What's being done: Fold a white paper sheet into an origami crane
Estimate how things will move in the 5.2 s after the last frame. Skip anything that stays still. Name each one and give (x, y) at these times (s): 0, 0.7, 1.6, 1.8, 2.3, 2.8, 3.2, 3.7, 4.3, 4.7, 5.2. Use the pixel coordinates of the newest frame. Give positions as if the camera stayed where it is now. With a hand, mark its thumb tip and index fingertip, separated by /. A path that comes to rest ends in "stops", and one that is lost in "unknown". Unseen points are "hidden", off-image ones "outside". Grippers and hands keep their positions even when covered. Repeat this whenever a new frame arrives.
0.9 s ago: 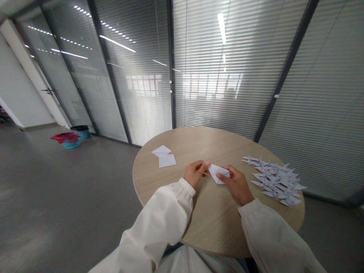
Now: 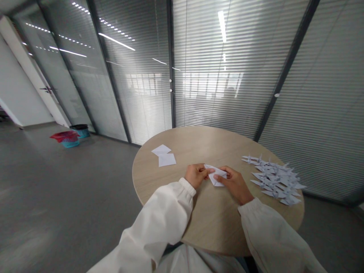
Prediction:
white printed origami paper: (217, 176) (216, 178) (217, 174) (218, 172) (218, 172) (217, 173) (217, 177) (218, 176) (218, 170) (219, 168) (216, 171)
left hand: (214, 169)/(209, 176) (215, 172)/(209, 180) (215, 171)/(209, 180) (215, 171)/(210, 179) (214, 170)/(209, 178) (214, 168)/(211, 177) (216, 171)/(211, 179) (215, 171)/(215, 170) (219, 180)/(216, 158) (214, 174)/(217, 161) (213, 169)/(214, 166)
right hand: (215, 176)/(215, 174) (214, 179)/(216, 182) (215, 177)/(213, 176) (217, 174)/(215, 175) (216, 175)/(213, 174) (215, 176)/(214, 176) (220, 170)/(219, 175) (222, 169)/(219, 174) (226, 167)/(223, 175) (226, 166)/(224, 175) (220, 170)/(220, 176)

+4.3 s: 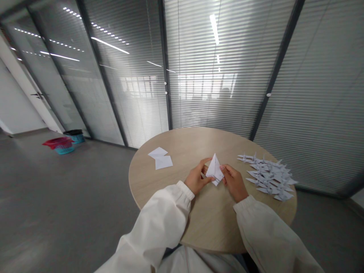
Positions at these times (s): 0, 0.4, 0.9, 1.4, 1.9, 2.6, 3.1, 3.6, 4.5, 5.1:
white printed origami paper: (214, 171) (215, 169) (212, 172) (213, 175) (210, 171) (210, 179) (210, 173) (212, 174) (207, 171) (206, 168)
left hand: (215, 180)/(211, 159) (211, 175)/(212, 161) (209, 170)/(210, 166) (212, 174)/(213, 173) (208, 166)/(208, 169) (210, 171)/(208, 175) (202, 161)/(210, 170) (210, 167)/(212, 172) (206, 164)/(210, 168) (202, 161)/(206, 165)
right hand: (221, 167)/(220, 175) (221, 166)/(220, 175) (216, 170)/(216, 176) (216, 173)/(218, 177) (220, 172)/(216, 177) (217, 172)/(214, 171) (220, 169)/(217, 166) (220, 169)/(218, 166) (218, 171)/(213, 166) (216, 173)/(213, 171)

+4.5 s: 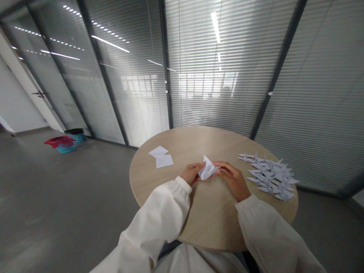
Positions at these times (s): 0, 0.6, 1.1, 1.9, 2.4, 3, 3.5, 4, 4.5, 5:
white printed origami paper: (208, 169) (206, 167) (212, 160) (214, 161) (212, 164) (217, 180) (211, 172) (208, 172) stops
left hand: (207, 163)/(210, 167) (202, 159)/(206, 164) (206, 163)/(205, 165) (207, 164)/(209, 167) (208, 165)/(210, 165) (214, 183)/(213, 178) (209, 165)/(209, 168) (206, 162)/(207, 167) stops
right hand: (218, 170)/(214, 164) (217, 172)/(214, 170) (219, 168)/(217, 167) (218, 169)/(214, 169) (214, 174)/(211, 173) (219, 169)/(218, 168) (220, 168)/(218, 162) (220, 171)/(212, 166) (215, 176)/(206, 172) (215, 177)/(206, 172)

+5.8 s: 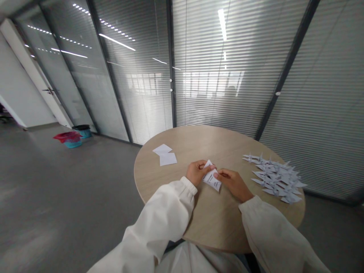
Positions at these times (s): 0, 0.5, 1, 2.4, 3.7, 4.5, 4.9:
white printed origami paper: (212, 177) (212, 179) (212, 180) (215, 185) (211, 175) (212, 174) (218, 177)
left hand: (216, 167)/(213, 169) (216, 166)/(212, 170) (213, 163)/(212, 170) (218, 168)/(215, 172) (212, 165)/(208, 161) (210, 164)/(207, 162) (215, 168)/(211, 167)
right hand: (215, 175)/(214, 179) (214, 178)/(213, 181) (214, 178)/(214, 182) (216, 176)/(216, 180) (219, 173)/(216, 174) (222, 170)/(219, 171) (226, 167)/(224, 170)

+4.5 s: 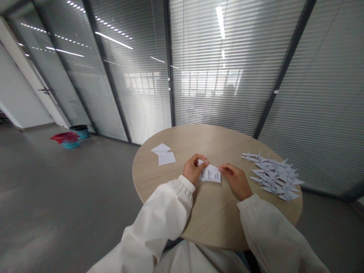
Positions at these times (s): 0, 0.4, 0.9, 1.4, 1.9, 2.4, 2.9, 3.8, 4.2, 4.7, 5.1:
white printed origami paper: (210, 173) (216, 175) (218, 172) (218, 172) (215, 178) (216, 177) (217, 175) (218, 174) (217, 174) (212, 168) (209, 163)
left hand: (209, 163)/(206, 161) (213, 167)/(209, 166) (212, 164)/(209, 163) (213, 167)/(212, 165) (215, 170)/(214, 171) (214, 168)/(214, 170) (213, 166)/(213, 169) (212, 163)/(213, 168) (215, 168)/(214, 170) (213, 164)/(210, 169) (209, 161)/(207, 164)
right hand: (220, 169)/(217, 170) (224, 166)/(222, 169) (227, 164)/(224, 166) (226, 164)/(223, 166) (218, 168)/(216, 170) (219, 168)/(218, 169) (224, 166)/(223, 168) (227, 164)/(225, 167) (225, 165)/(221, 164) (221, 170)/(213, 165) (215, 176)/(210, 172)

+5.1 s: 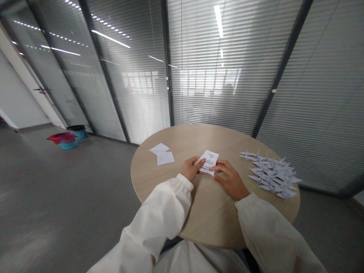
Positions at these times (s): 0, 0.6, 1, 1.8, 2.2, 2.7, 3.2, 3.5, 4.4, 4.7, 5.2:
white printed origami paper: (208, 162) (212, 165) (214, 167) (214, 167) (213, 165) (213, 166) (213, 166) (216, 168) (220, 164) stops
left hand: (208, 160)/(206, 163) (214, 169)/(213, 167) (216, 171)/(217, 171) (217, 172)/(216, 173) (217, 171)/(216, 172) (217, 171)/(216, 171) (217, 171)/(216, 172) (219, 174)/(218, 176) (216, 171)/(214, 166) stops
right hand: (214, 175)/(209, 171) (218, 168)/(218, 168) (217, 168)/(219, 168) (217, 170)/(221, 164) (217, 169)/(219, 166) (218, 168)/(219, 169) (217, 168)/(221, 169) (216, 169)/(221, 156) (222, 164)/(223, 161) stops

